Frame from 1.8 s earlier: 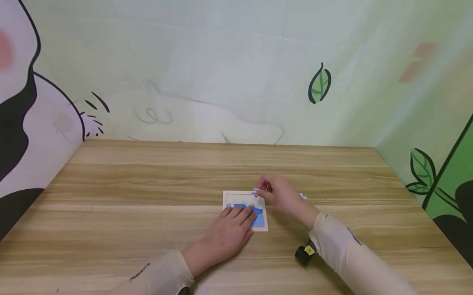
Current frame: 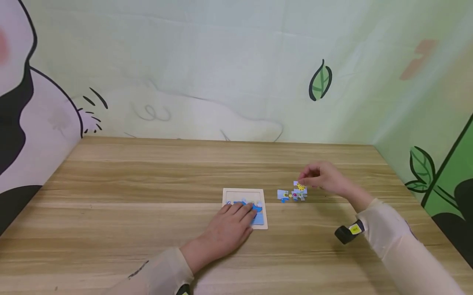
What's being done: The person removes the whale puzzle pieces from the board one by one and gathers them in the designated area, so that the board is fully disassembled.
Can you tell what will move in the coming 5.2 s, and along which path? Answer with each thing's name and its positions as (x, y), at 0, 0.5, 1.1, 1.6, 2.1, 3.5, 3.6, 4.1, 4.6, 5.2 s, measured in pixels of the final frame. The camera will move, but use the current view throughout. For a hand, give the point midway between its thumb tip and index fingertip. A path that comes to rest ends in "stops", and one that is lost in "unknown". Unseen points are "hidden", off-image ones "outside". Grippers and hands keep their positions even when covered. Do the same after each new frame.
puzzle piece with yellow sun: (300, 188) (314, 192) stops
right hand: (292, 180) (304, 183) (304, 187) (303, 187) (302, 184) (269, 192) (266, 192) (257, 195) (255, 197) (253, 199)

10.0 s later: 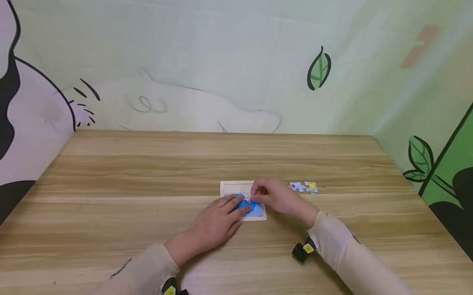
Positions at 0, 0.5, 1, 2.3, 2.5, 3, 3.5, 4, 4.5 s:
puzzle piece with whale tail: (255, 202) (255, 201) (255, 200) (255, 200) (255, 200) (254, 198) (254, 198) (255, 177) (267, 181)
right hand: (248, 194) (248, 193) (248, 192) (249, 198) (250, 194) (251, 190) (250, 190) (252, 173) (263, 176)

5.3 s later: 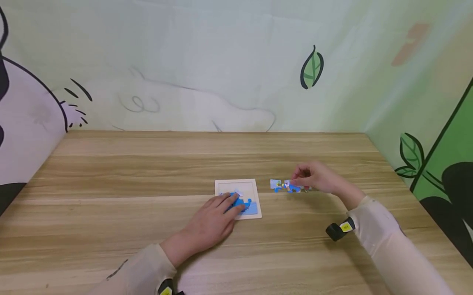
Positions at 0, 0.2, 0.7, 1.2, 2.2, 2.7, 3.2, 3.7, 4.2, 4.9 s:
puzzle piece with whale tail: (292, 187) (300, 194) (310, 198) stops
right hand: (286, 181) (292, 187) (301, 191) (301, 188) (248, 182) (235, 188) (236, 188) (232, 192) (233, 193) (241, 187)

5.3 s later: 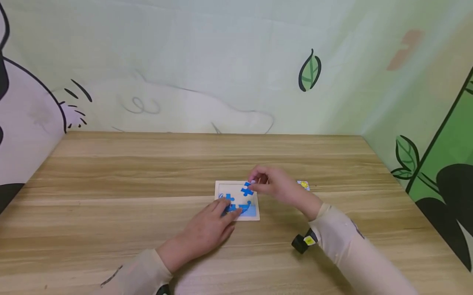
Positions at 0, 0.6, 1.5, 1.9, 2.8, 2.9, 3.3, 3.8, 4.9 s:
blue whale body puzzle piece: (248, 189) (264, 184) (287, 196) (293, 201) stops
right hand: (246, 184) (261, 177) (281, 185) (286, 190) (284, 187) (281, 185) (267, 182) (243, 185) (225, 192)

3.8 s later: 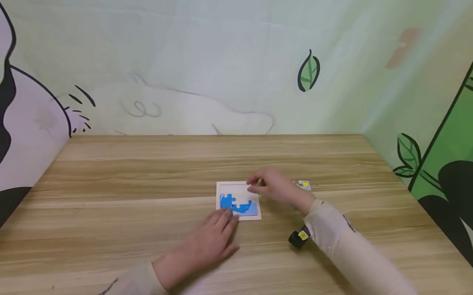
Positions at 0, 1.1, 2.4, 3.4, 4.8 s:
right hand: (244, 185) (226, 192) (225, 195) (225, 194) (228, 191)

